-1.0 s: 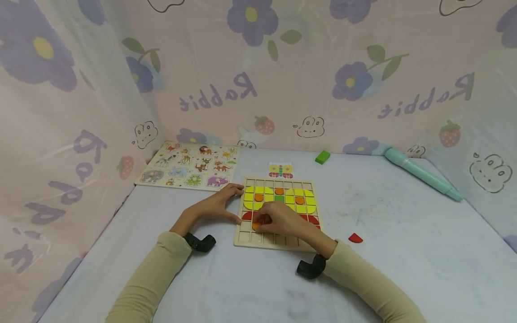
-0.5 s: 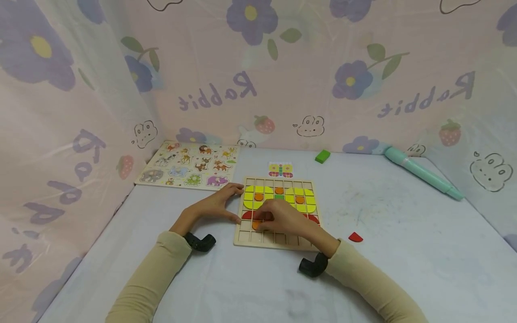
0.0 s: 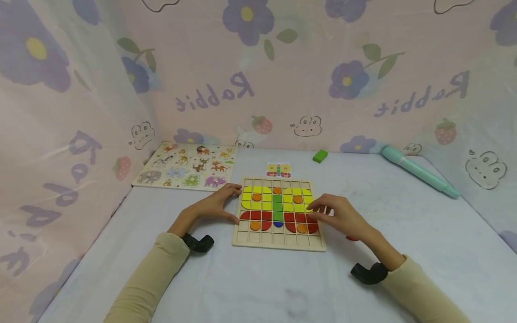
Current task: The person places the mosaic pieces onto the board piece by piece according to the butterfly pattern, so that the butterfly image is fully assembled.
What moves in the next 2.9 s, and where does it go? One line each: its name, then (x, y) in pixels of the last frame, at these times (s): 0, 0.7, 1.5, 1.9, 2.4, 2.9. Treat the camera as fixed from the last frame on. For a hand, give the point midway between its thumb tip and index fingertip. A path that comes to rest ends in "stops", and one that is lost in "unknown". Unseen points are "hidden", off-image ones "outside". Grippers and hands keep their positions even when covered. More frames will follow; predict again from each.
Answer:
red quarter-circle mosaic piece: (352, 238) (353, 237) (348, 233) (312, 229) (255, 225) (243, 222)
right hand: (312, 215) (356, 238) (350, 235) (313, 230) (254, 227) (242, 225)

